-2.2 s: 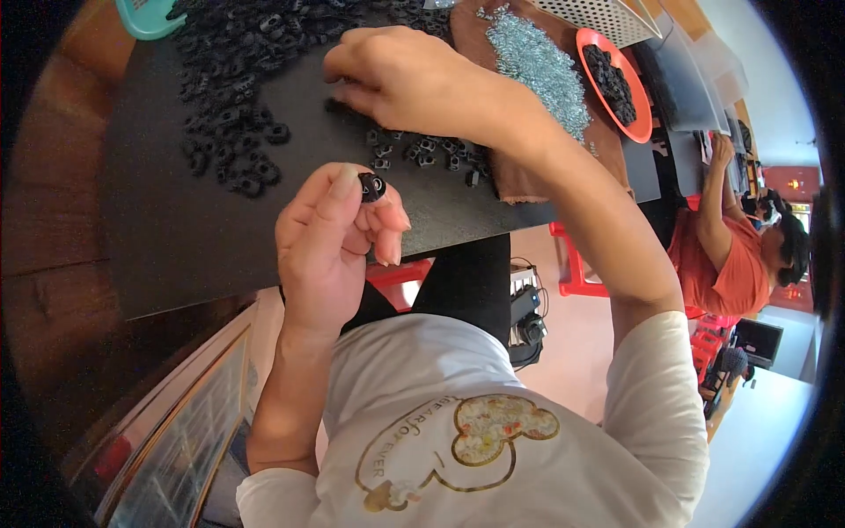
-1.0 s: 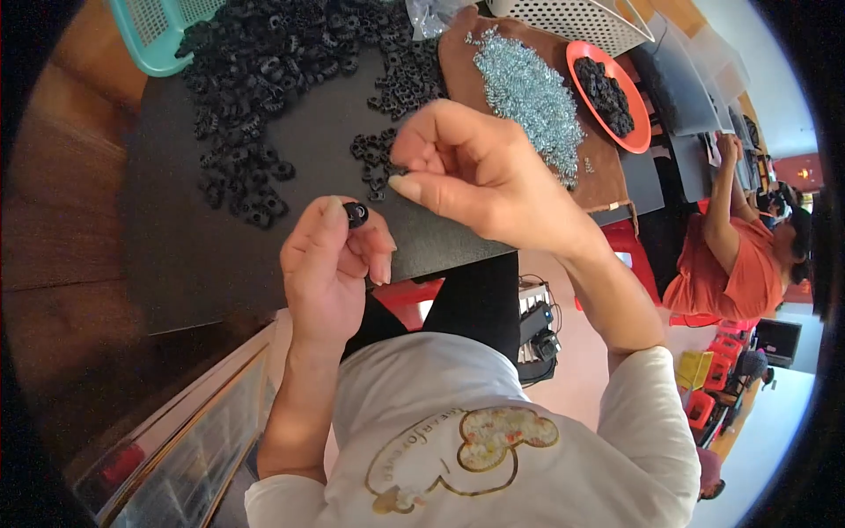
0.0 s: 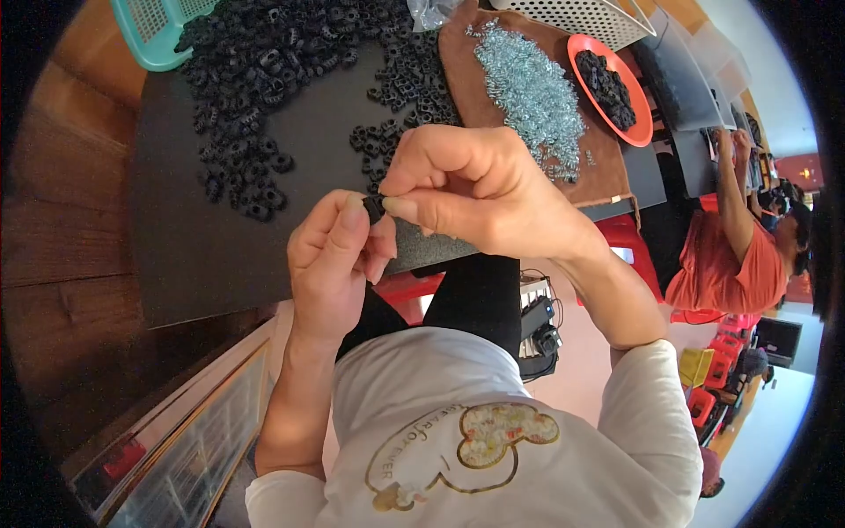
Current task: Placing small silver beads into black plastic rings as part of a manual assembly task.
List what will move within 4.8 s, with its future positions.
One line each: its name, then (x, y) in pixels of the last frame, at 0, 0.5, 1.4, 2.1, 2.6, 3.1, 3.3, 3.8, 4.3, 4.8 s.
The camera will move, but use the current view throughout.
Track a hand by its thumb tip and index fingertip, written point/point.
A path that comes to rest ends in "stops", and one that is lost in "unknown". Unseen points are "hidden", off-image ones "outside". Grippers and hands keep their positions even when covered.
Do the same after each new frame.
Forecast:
black plastic ring housing: (371, 209) (382, 223) (388, 221) (389, 222) (395, 230) (405, 233) (396, 237) (401, 220) (394, 213) (394, 220)
small black plastic insert: (382, 202) (391, 219) (396, 217) (400, 212) (405, 220) (411, 224) (402, 230) (407, 214) (410, 200) (407, 212)
left hand: (347, 199)/(378, 224) (359, 209)/(385, 230) (372, 213)/(391, 228) (375, 220)/(399, 230) (385, 232)/(406, 235) (390, 234)/(408, 239) (377, 231)/(400, 235) (387, 229)/(403, 216) (375, 212)/(402, 220) (380, 216)/(404, 228)
right hand: (399, 214)/(403, 211) (412, 229)/(413, 228) (429, 226)/(421, 227) (415, 215)/(421, 215) (421, 225)/(426, 228) (432, 231)/(435, 226) (422, 232)/(425, 231) (414, 211)/(410, 212) (427, 201)/(422, 201) (426, 214)/(422, 212)

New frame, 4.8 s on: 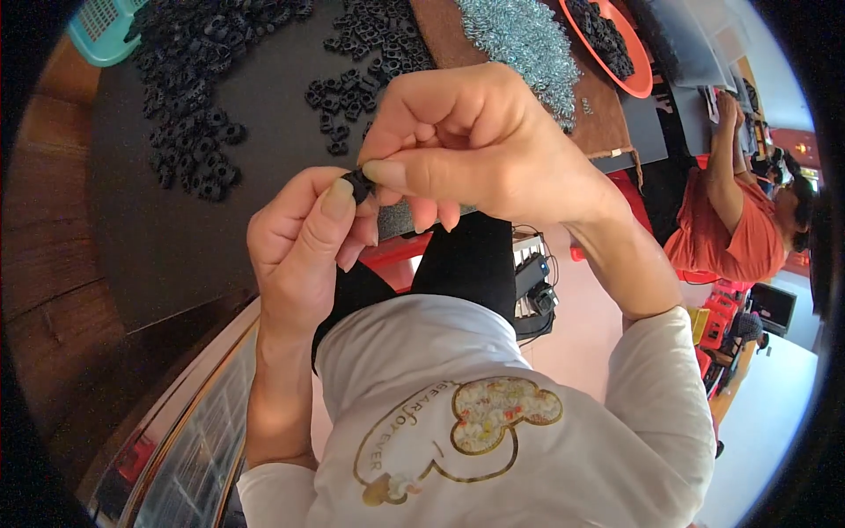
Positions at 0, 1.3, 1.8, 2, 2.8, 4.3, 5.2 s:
black plastic ring housing: (355, 186) (331, 166) (355, 183) (358, 204) (599, 29) hidden hidden
small black plastic insert: (366, 177) (335, 153) (356, 170) hidden hidden hidden hidden
left hand: (336, 184)/(369, 194) (305, 173)/(347, 173) (323, 187)/(358, 175) (329, 197)/(360, 179) (352, 186)/(389, 198) (406, 213)/(409, 228) (387, 203)/(397, 227)
right hand: (388, 177)/(384, 175) (357, 189)/(342, 135) (376, 197)/(363, 143) (379, 213)/(359, 166) (604, 33)/(614, 22) (420, 55)/(416, 40) (454, 110)/(451, 97)

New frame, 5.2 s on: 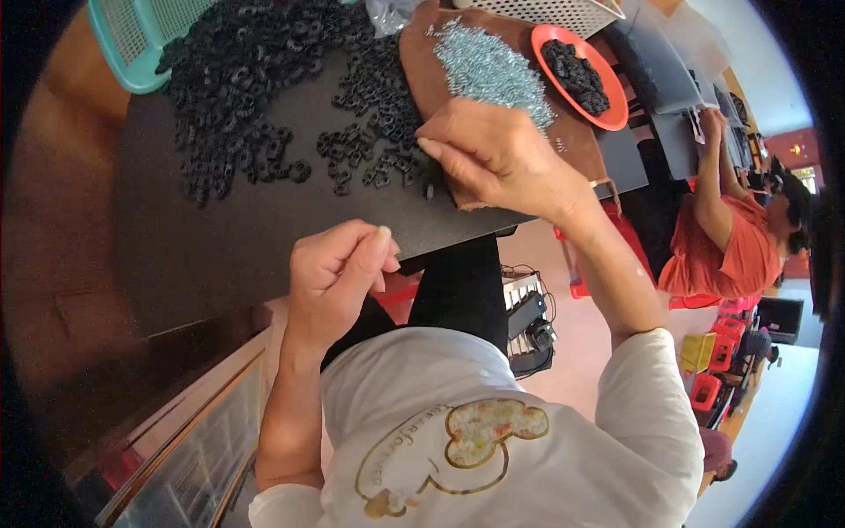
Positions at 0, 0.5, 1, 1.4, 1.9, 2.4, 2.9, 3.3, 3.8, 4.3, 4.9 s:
black plastic ring housing: (300, 172) (300, 172) (300, 172) (300, 172) (300, 172) (300, 172) (300, 172) (300, 172) (300, 172) (298, 160) (338, 160)
left hand: (382, 235)/(391, 257) (387, 238)/(392, 258) (390, 240)/(397, 260) (386, 242)/(392, 259) (390, 241)/(391, 257) (394, 245)/(389, 258) (401, 248)/(397, 258) (399, 253)/(394, 260) (394, 246)/(396, 259) (398, 248)/(397, 261) (346, 221)/(358, 221)
right hand: (436, 156)/(434, 145) (456, 167)/(455, 157) (447, 157)/(442, 148) (440, 161)/(435, 153) (336, 77)/(329, 62) (307, 134)/(307, 120) (281, 186)/(279, 167) (431, 99)/(426, 79) (345, 158)/(348, 141) (307, 167)/(311, 150) (356, 173)/(325, 123)

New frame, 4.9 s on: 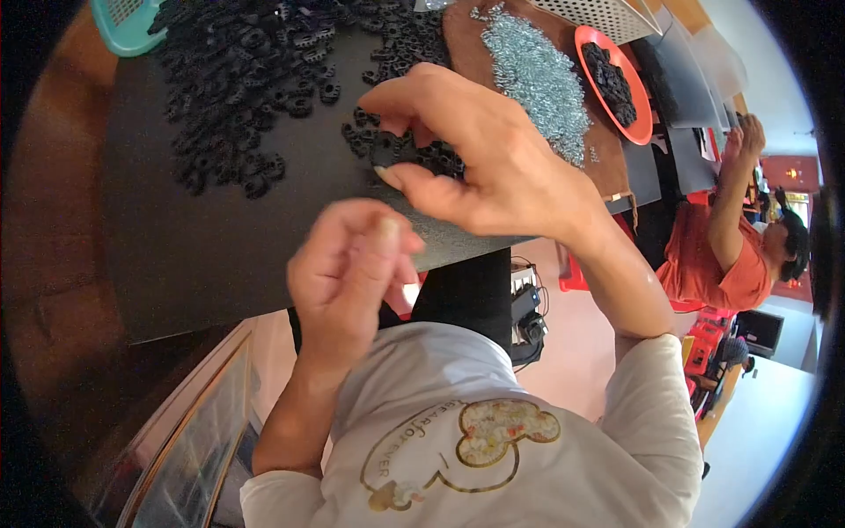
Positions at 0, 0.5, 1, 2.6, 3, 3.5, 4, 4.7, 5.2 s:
black plastic ring housing: (384, 153) (359, 200) (392, 223) (397, 218) (387, 204) stops
left hand: (391, 228)/(399, 226) (339, 210)/(360, 200) (376, 223)/(399, 221) (380, 219)/(400, 216) (370, 209)/(395, 208) unknown
right hand: (404, 171)/(376, 107) (420, 265)/(376, 210) (542, 62)/(549, 46) (564, 68)/(555, 65) (530, 74)/(524, 80) (549, 71)/(547, 66) (518, 89)/(523, 81) (550, 88)/(548, 73) (554, 77)/(557, 79)

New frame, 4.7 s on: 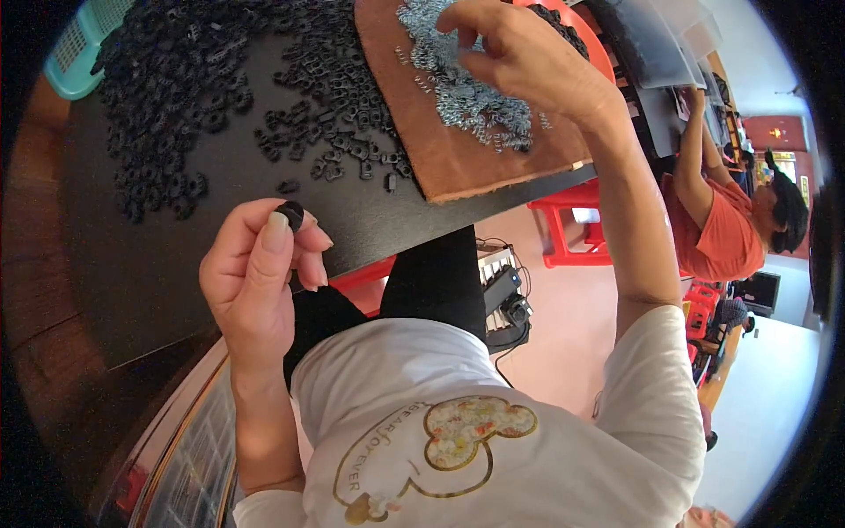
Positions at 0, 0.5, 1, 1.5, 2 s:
black plastic ring housing: (291, 215) (291, 220) (291, 219) (271, 220) (264, 223)
small silver spring: hidden hidden (480, 14) (281, 204) (249, 215)
left hand: (272, 223)/(299, 215) (270, 226)/(301, 218) (267, 227)/(300, 219) (243, 226)/(287, 218) (236, 227)/(281, 226)
right hand: (474, 57)/(471, 40) (476, 44)/(483, 45) (485, 26)/(495, 46) (294, 199)/(297, 189) (264, 219)/(267, 219)

